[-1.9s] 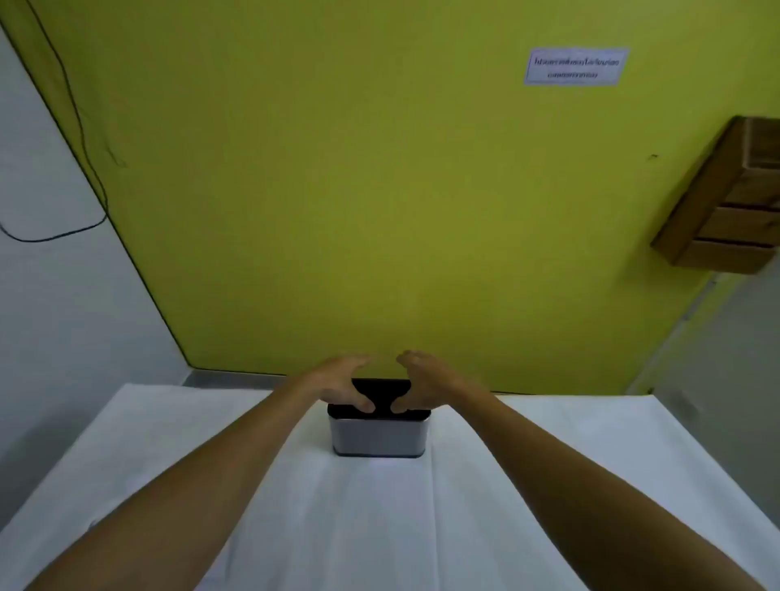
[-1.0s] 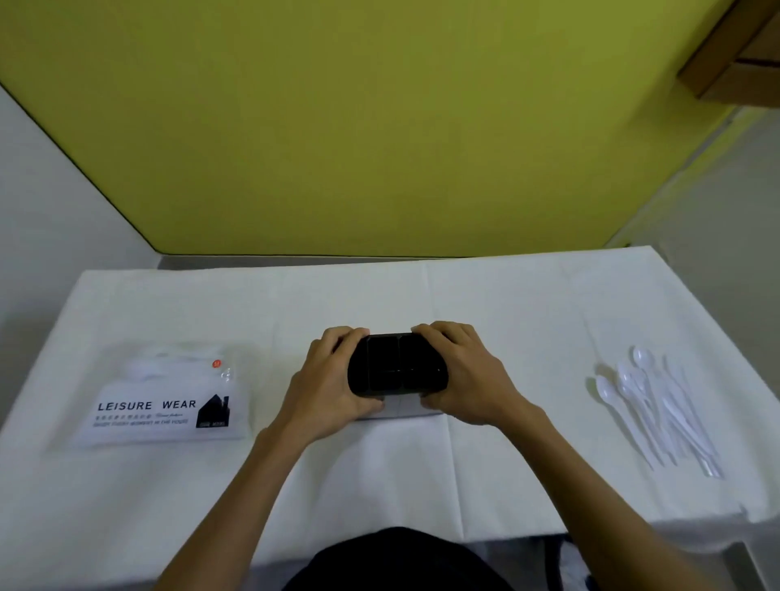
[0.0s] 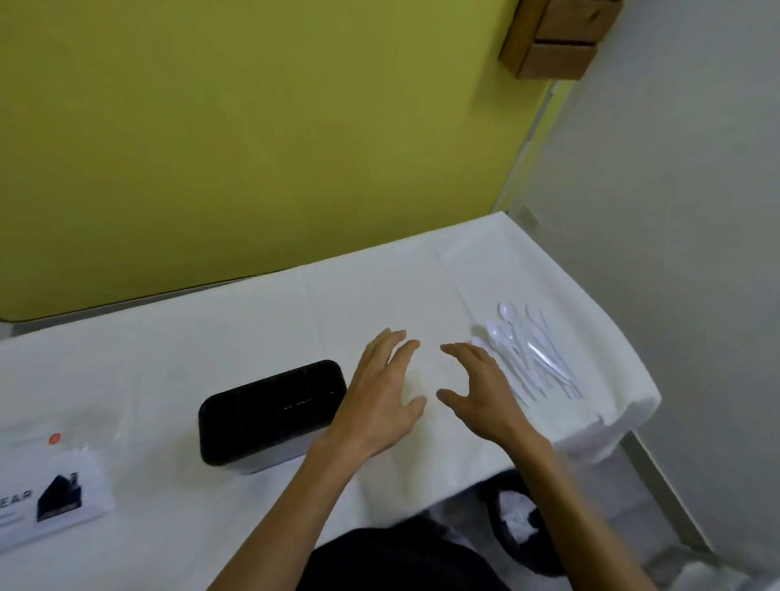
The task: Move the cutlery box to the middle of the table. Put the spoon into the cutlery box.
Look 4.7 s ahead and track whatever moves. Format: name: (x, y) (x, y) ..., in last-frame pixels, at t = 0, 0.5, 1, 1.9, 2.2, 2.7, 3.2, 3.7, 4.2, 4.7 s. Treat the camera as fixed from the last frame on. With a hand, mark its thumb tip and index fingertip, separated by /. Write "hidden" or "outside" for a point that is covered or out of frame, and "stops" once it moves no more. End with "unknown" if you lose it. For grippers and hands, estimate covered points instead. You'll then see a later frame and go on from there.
bunch of white plastic spoons: (508, 351) (479, 378) (466, 379) (463, 388) (471, 378) (469, 369) (445, 334) (187, 397) (183, 420) (198, 417)
left hand: (426, 390)/(416, 335) (470, 382)/(456, 371) (450, 362)/(463, 356) (475, 328)/(468, 347) (471, 341)/(474, 347) (473, 312)/(470, 332) (439, 272)/(443, 302) (130, 326)/(153, 365) (151, 363)/(168, 393) (261, 380)/(244, 364)
right hand: (438, 390)/(443, 345) (495, 392)/(494, 387) (522, 356)/(524, 359) (505, 361)/(509, 360) (521, 350)/(529, 353) (510, 367)/(512, 375) (481, 328)/(447, 342) (297, 390)/(288, 369) (300, 393)/(292, 368) (308, 386)/(298, 361)

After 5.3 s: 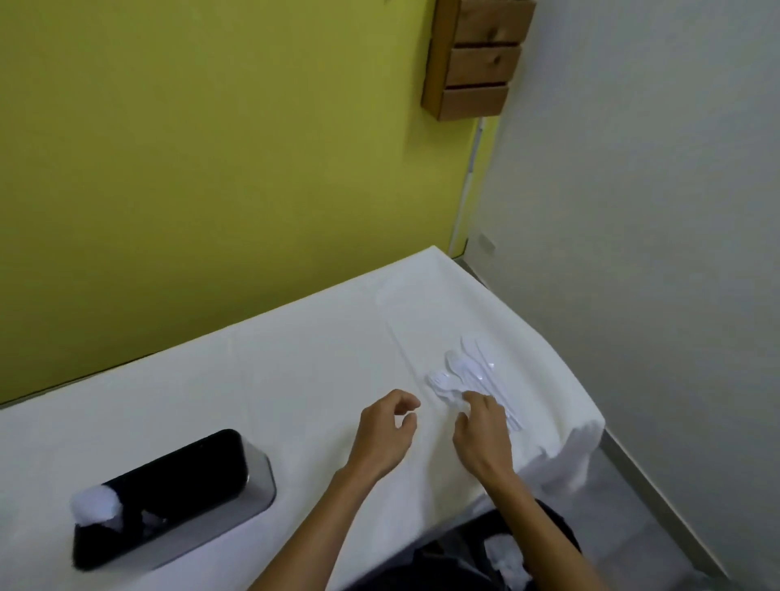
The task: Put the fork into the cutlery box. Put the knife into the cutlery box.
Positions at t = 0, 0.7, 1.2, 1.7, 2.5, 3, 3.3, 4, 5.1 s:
bunch of white plastic forks: (456, 383) (413, 426) (414, 425) (416, 416) (418, 418) (419, 390) (380, 374) (83, 473) (146, 486)
left hand: (411, 414)/(419, 409) (415, 394)/(418, 393) (422, 377)/(423, 390) (415, 386)/(422, 385) (417, 377)/(421, 380) (400, 350)/(406, 355) (351, 321)/(364, 340) (43, 416)/(67, 473) (386, 394)/(396, 391)
right hand: (467, 415)/(464, 396) (477, 403)/(475, 396) (460, 401)/(464, 402) (471, 395)/(474, 396) (480, 398)/(488, 403) (446, 380)/(446, 385) (416, 360)/(392, 377) (223, 468)/(219, 427) (451, 398)/(458, 379)

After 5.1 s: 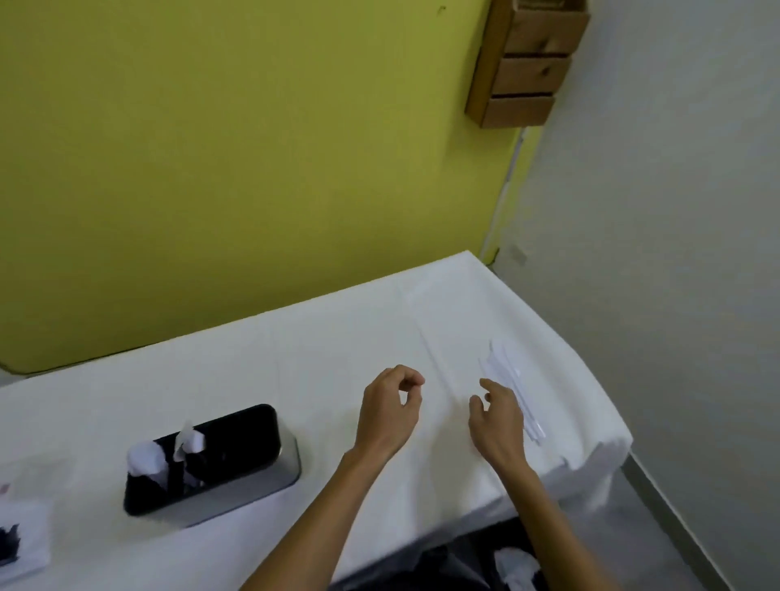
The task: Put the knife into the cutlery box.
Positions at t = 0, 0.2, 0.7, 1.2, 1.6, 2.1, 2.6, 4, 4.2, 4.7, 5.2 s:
bunch of white plastic knives: (513, 388) (513, 388) (476, 401) (446, 401) (449, 405) (455, 397) (459, 376) (210, 392) (215, 405) (218, 414) (220, 427)
left hand: (412, 387)/(422, 385) (458, 402)/(469, 403) (483, 381)/(465, 391) (449, 371)/(452, 370) (468, 356)/(467, 373) (469, 359)/(471, 366) (462, 343)/(464, 353) (208, 355)/(212, 394) (218, 375)/(221, 406) (224, 380)/(207, 377) (130, 346)/(127, 339)
right hand: (475, 399)/(482, 381) (520, 423)/(524, 409) (497, 431)/(510, 440) (514, 395)/(533, 393) (524, 398)/(535, 403) (513, 401)/(532, 405) (476, 391)/(484, 399) (266, 426)/(255, 398) (268, 425)/(256, 398) (269, 424)/(259, 398) (226, 373)/(215, 353)

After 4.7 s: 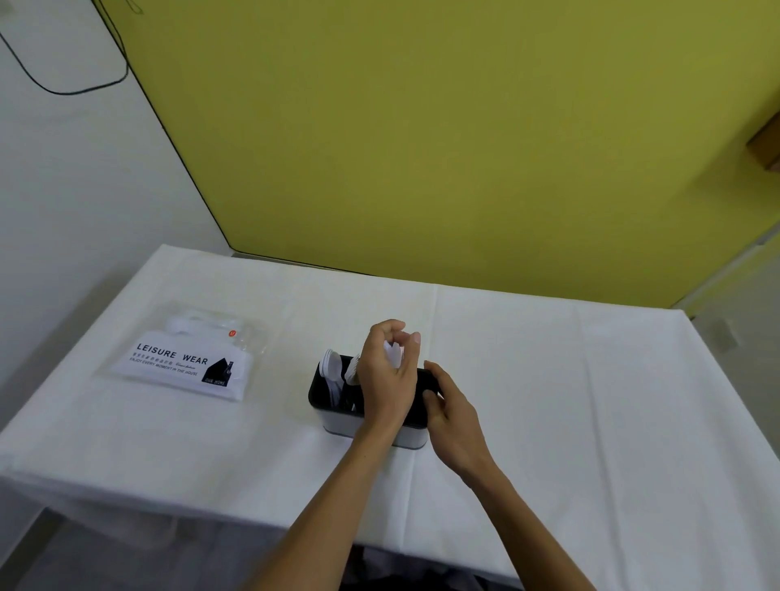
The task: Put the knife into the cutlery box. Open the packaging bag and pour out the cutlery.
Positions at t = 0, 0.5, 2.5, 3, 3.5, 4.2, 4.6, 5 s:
clear printed plastic packaging bag: (191, 353) (191, 353) hidden (536, 287) (542, 404) (549, 411) (580, 429) (588, 430)
bundle of assorted white plastic cutlery: (195, 340) (195, 340) hidden (531, 267) (556, 385) (685, 417) stops
left hand: (416, 336)/(403, 326) (373, 277)/(373, 270) unknown
right hand: (431, 392)/(428, 363) (422, 331)/(415, 309) (292, 241)/(341, 250) (562, 322)/(586, 349) (616, 462)/(642, 455) (674, 524)/(667, 528) (676, 539)/(671, 540) (678, 536)/(677, 542)

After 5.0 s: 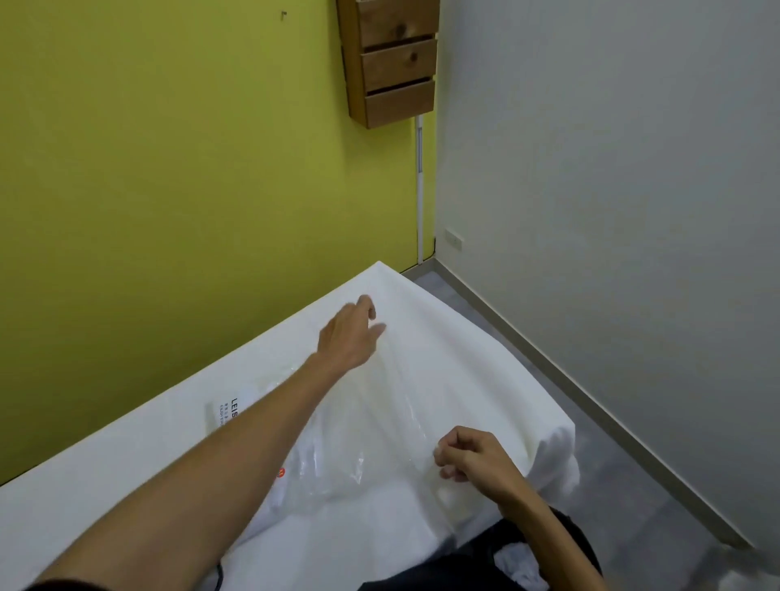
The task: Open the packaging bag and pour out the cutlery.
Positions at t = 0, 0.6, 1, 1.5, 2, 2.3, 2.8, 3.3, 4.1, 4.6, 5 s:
clear printed plastic packaging bag: (335, 433) (322, 431) (320, 437) (325, 429) (326, 423) (329, 419) (334, 427) (332, 410) (342, 412) (337, 413) (332, 406)
bundle of assorted white plastic cutlery: (283, 457) (283, 457) (283, 457) (283, 457) (283, 457) (283, 457) (275, 423) (272, 408) (297, 401) (295, 404) (278, 398)
left hand: (382, 322)/(370, 319) (402, 381)/(383, 399) (402, 391)/(384, 402) (387, 371)/(374, 383) (339, 369)/(339, 380) (277, 381)/(274, 388) (279, 422)/(281, 434) (273, 427)/(279, 418) (279, 431)/(285, 416) (299, 407)/(288, 408) (281, 407)/(269, 400)
right hand: (437, 454)/(438, 461) (432, 458)/(440, 461) (438, 472)/(448, 470) (410, 405)/(412, 419) (382, 372)/(385, 375) (361, 417)/(359, 412) (318, 408)/(333, 427) (328, 401)/(322, 411) (306, 420)/(307, 433) (304, 410)/(292, 423) (308, 399)/(302, 403)

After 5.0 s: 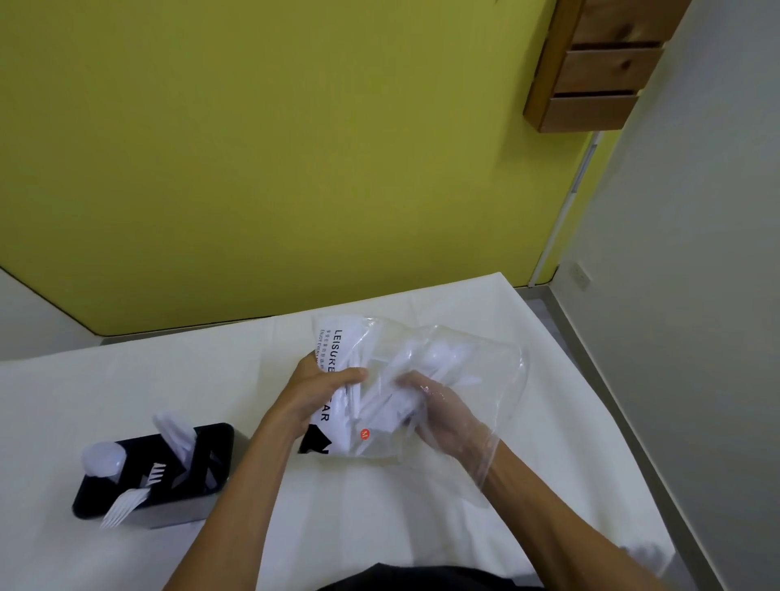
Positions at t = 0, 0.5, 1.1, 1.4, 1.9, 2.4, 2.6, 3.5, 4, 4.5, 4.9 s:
clear printed plastic packaging bag: (412, 397) (410, 403) (421, 397) (416, 389) (388, 392) (390, 404) (379, 401) (393, 399) (400, 396) (395, 390) (375, 385)
bundle of assorted white plastic cutlery: (405, 388) (408, 413) (409, 420) (404, 411) (445, 404) (440, 415) (444, 414) (463, 408) (456, 410) (467, 400) (478, 392)
left hand: (367, 377)/(357, 365) (364, 387)/(348, 367) (363, 387)/(355, 369) (354, 362)/(342, 342) (330, 358)/(317, 341) (333, 375)/(325, 361) (315, 372)/(306, 356) (330, 366)/(324, 343) (351, 356)/(347, 329) (337, 352)/(339, 326) (328, 346)/(326, 321)
right hand: (398, 383)/(386, 382) (400, 390)/(398, 393) (402, 381)/(396, 382) (400, 382)/(401, 386) (433, 390)/(435, 390) (422, 422)/(424, 421) (434, 405)/(430, 403) (440, 390)/(456, 404) (444, 401)/(446, 398) (460, 397)/(463, 403) (487, 408)/(503, 396)

